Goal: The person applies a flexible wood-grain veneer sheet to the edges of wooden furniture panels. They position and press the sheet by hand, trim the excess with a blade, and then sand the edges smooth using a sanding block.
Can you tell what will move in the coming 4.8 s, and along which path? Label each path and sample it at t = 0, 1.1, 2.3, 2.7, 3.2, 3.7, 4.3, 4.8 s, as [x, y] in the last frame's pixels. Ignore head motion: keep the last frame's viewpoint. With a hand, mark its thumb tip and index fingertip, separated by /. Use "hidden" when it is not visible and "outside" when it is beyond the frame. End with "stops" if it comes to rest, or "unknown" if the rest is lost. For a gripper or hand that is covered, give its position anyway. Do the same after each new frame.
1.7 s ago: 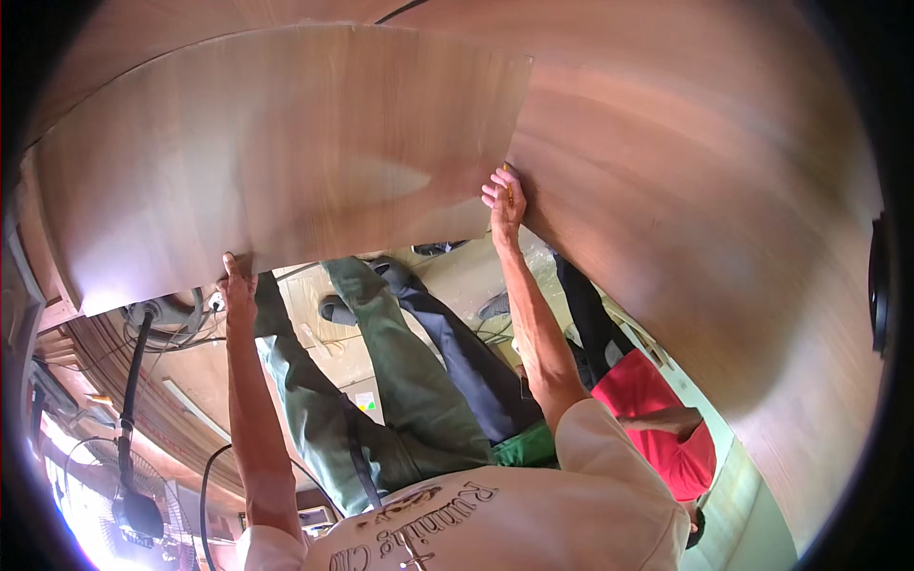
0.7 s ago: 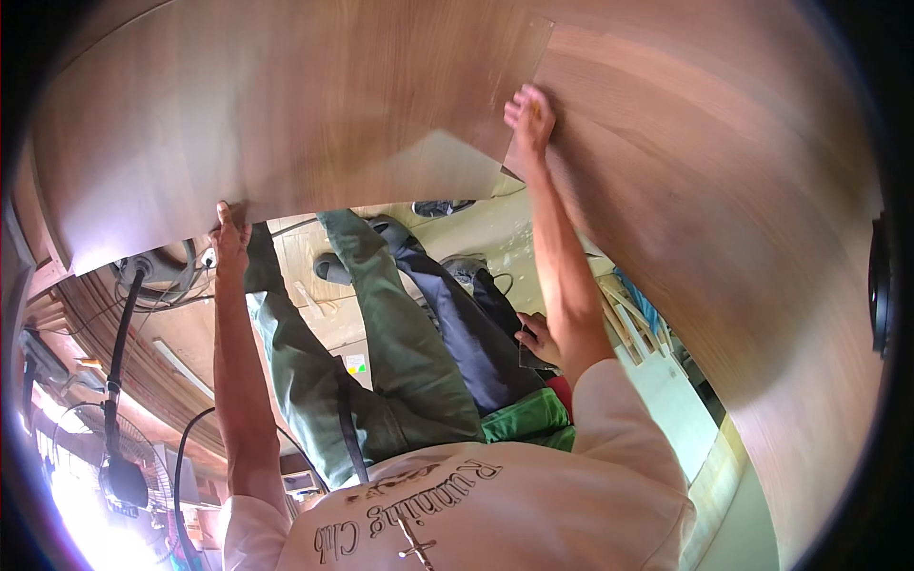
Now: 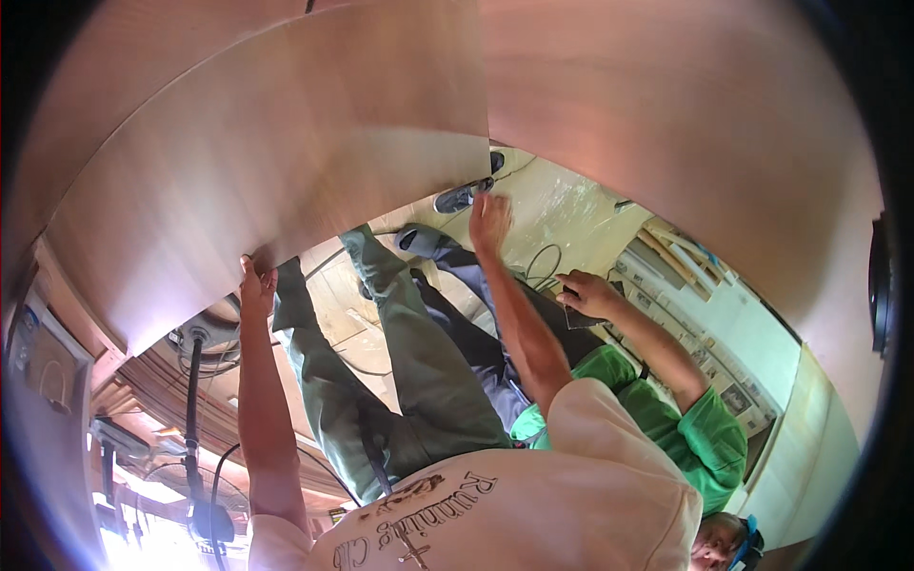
wood-grain veneer sheet: [271, 150] [277, 142] [311, 114] [308, 106] [267, 134] [272, 130] stops
yellow pencil: hidden [487, 153] [476, 165] [482, 162] [514, 170] [499, 166] stops
left hand: [243, 255]/[255, 254] [239, 251]/[253, 249] [231, 256]/[247, 275] [233, 245]/[247, 256] [233, 249]/[244, 253] [235, 250]/[246, 256] stops
right hand: [477, 195]/[482, 198] [482, 154]/[486, 155] [473, 166]/[479, 160] [480, 165]/[480, 155] [505, 169]/[507, 164] [499, 156]/[497, 154] [503, 151]/[502, 148] [501, 150]/[499, 147]

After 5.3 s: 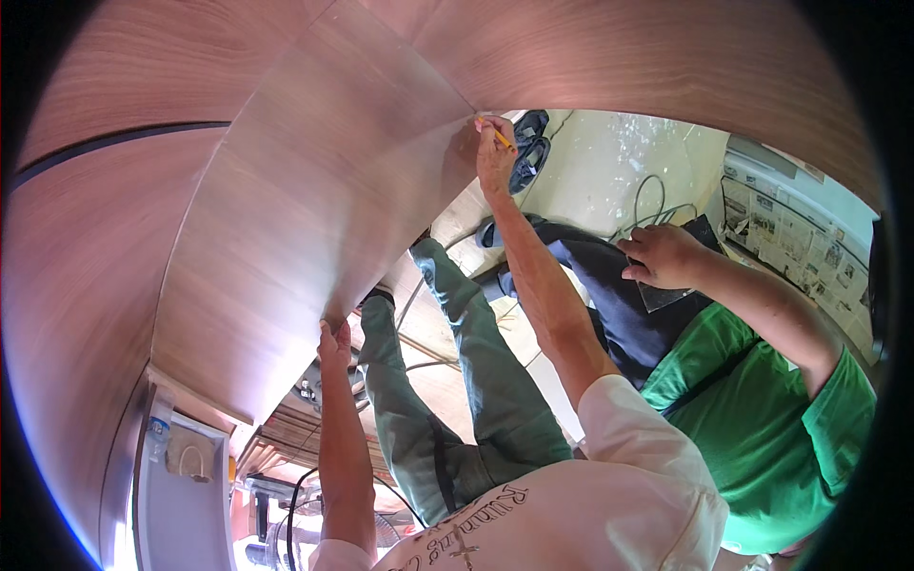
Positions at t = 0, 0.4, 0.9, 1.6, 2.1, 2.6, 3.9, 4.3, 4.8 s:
wood-grain veneer sheet: [300, 207] [301, 205] [297, 220] [295, 225] [305, 214] [301, 208] [297, 228] [286, 245] [283, 250]
yellow pencil: [500, 136] [501, 135] [473, 211] outside [508, 151] [498, 138] [484, 246] hidden hidden
left hand: [318, 318]/[331, 318] [319, 320]/[330, 317] [325, 318]/[336, 311] [330, 309]/[337, 309] [323, 316]/[336, 312] [315, 322]/[326, 317] [340, 314]/[341, 309] [324, 327]/[337, 334] [290, 387]/[300, 375]
right hand: [486, 122]/[483, 120] [487, 123]/[484, 120] [437, 227]/[429, 219] [540, 549]/[578, 491] [490, 139]/[491, 136] [484, 127]/[483, 120] [433, 267]/[413, 240] [602, 265]/[593, 233] [393, 210]/[399, 199]

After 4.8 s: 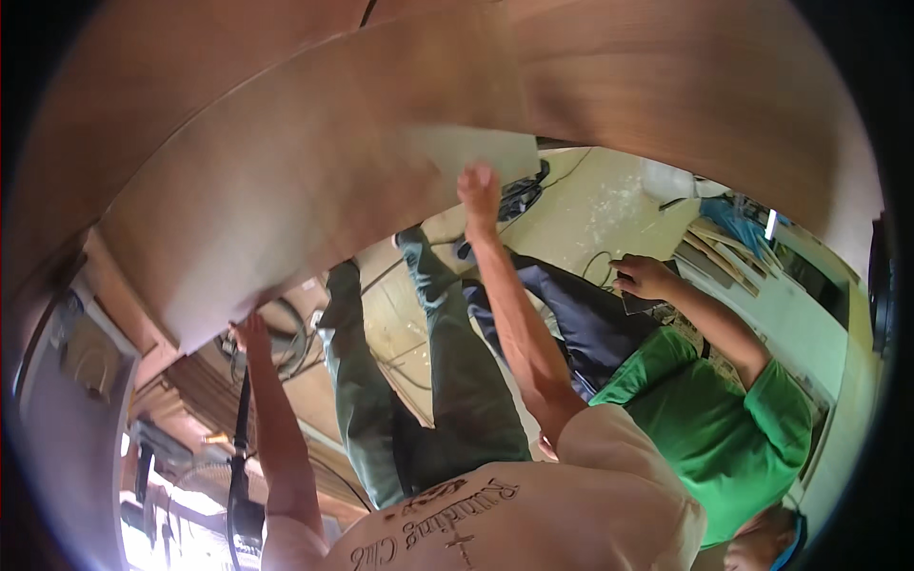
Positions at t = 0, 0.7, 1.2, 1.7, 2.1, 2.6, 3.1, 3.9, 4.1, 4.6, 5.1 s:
wood-grain veneer sheet: [314, 164] [323, 177] [260, 264] [283, 319] outside outside outside outside outside outside [300, 543]
left hand: [229, 321]/[242, 312] [217, 352]/[225, 356] [208, 410]/[204, 401] outside outside outside outside outside outside [307, 548]/[304, 545] [290, 528]/[283, 523]
right hand: [467, 169]/[471, 164] [498, 211]/[494, 217] [539, 218]/[527, 212] [530, 188]/[521, 186] [478, 224]/[459, 201] outside outside outside outside outside outside

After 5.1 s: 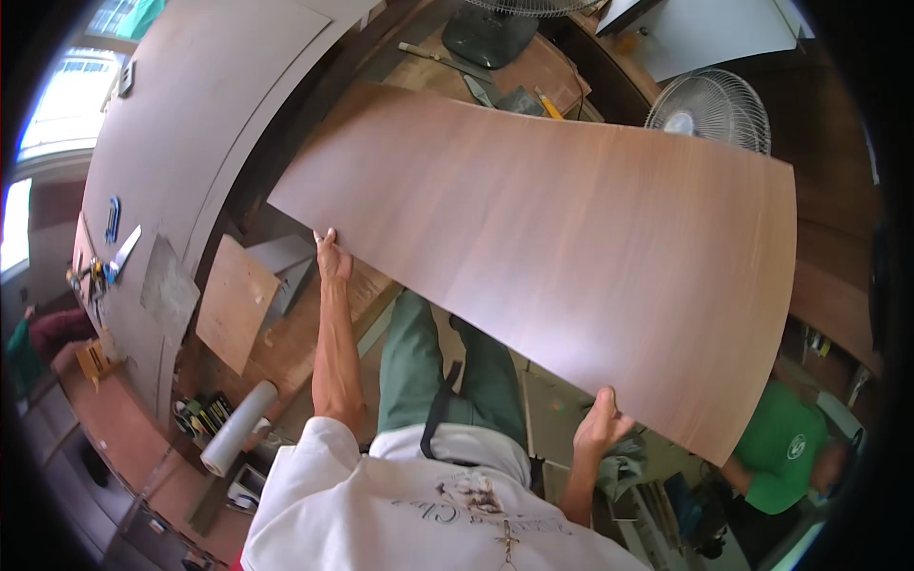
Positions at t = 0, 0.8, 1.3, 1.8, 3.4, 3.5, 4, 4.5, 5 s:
wood-grain veneer sheet: [550, 236] [412, 190] [406, 180] [394, 168] [402, 144] [403, 142] [396, 144] [394, 138] [388, 148]
left hand: [336, 229]/[319, 215] [280, 187]/[286, 182] [304, 196]/[314, 198] [310, 182]/[301, 175] [279, 130]/[276, 126] [274, 128]/[272, 124] [309, 143]/[296, 137] [348, 192]/[334, 185] [359, 196]/[346, 195]
right hand: [603, 393]/[622, 373] [463, 314]/[462, 310] [442, 294]/[438, 294] [438, 285]/[434, 284] [504, 225]/[504, 223] [500, 221]/[502, 219] [474, 200]/[481, 204] [473, 195]/[474, 198] [476, 193]/[476, 196]

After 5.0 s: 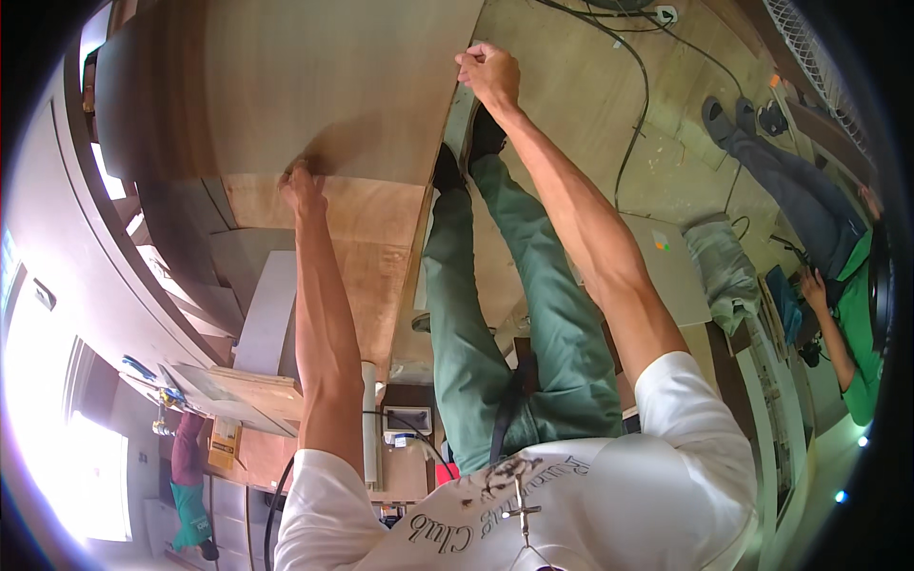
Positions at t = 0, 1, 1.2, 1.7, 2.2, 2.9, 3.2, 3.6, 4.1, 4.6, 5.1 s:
wood-grain veneer sheet: [286, 83] [286, 60] [284, 55] [286, 52] [287, 53] [296, 45] [294, 65] [290, 80] [293, 81] [283, 97] [293, 95]
left hand: [304, 159]/[290, 165] [323, 124]/[289, 115] [333, 88]/[300, 61] [345, 78]/[300, 45] [346, 78]/[301, 46] [353, 74]/[307, 41] [353, 70]/[309, 38] [352, 70]/[305, 41] [289, 147]/[263, 164] [299, 161]/[292, 169] [300, 165]/[299, 167]
right hand: [460, 55]/[464, 57] [459, 59]/[464, 63] [453, 58]/[459, 63] [480, 5]/[479, 8] outside outside outside [431, 165]/[435, 161] [422, 174]/[430, 172] [426, 172]/[430, 171] [431, 170]/[434, 169]

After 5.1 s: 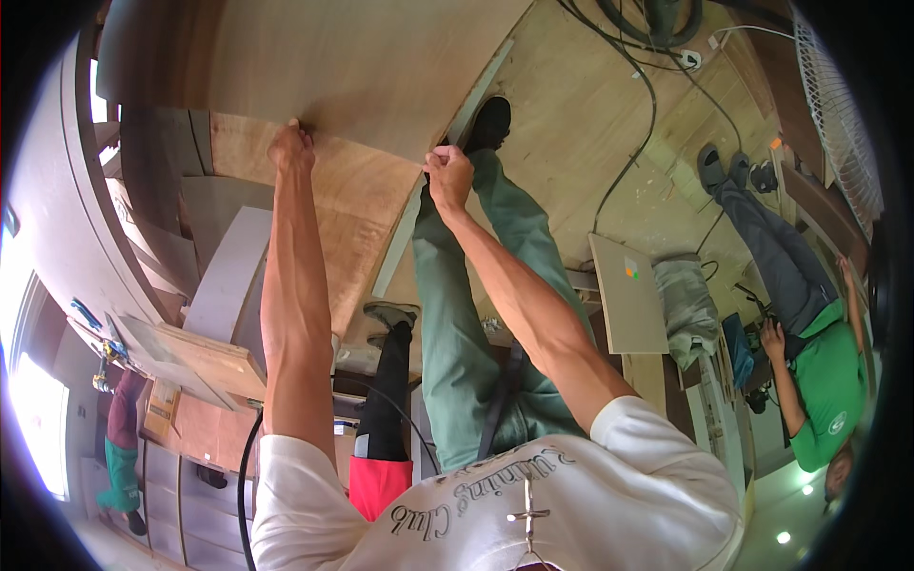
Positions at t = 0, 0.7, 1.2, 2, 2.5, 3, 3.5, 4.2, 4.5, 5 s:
wood-grain veneer sheet: [307, 46] [312, 18] [304, 2] outside [306, 1] [297, 3] outside outside outside outside
metal file with wooden handle: hidden hidden hidden hidden hidden hidden hidden [554, 50] [540, 56] [512, 30]
left hand: [294, 122]/[292, 124] [300, 115]/[287, 118] [333, 32]/outside [333, 42]/outside [344, 50]/outside [336, 54]/outside [351, 52]/outside [346, 40]/outside [354, 33]/outside [344, 32]/outside
right hand: [429, 152]/[432, 152] [447, 142]/[452, 141] outside outside outside outside unknown

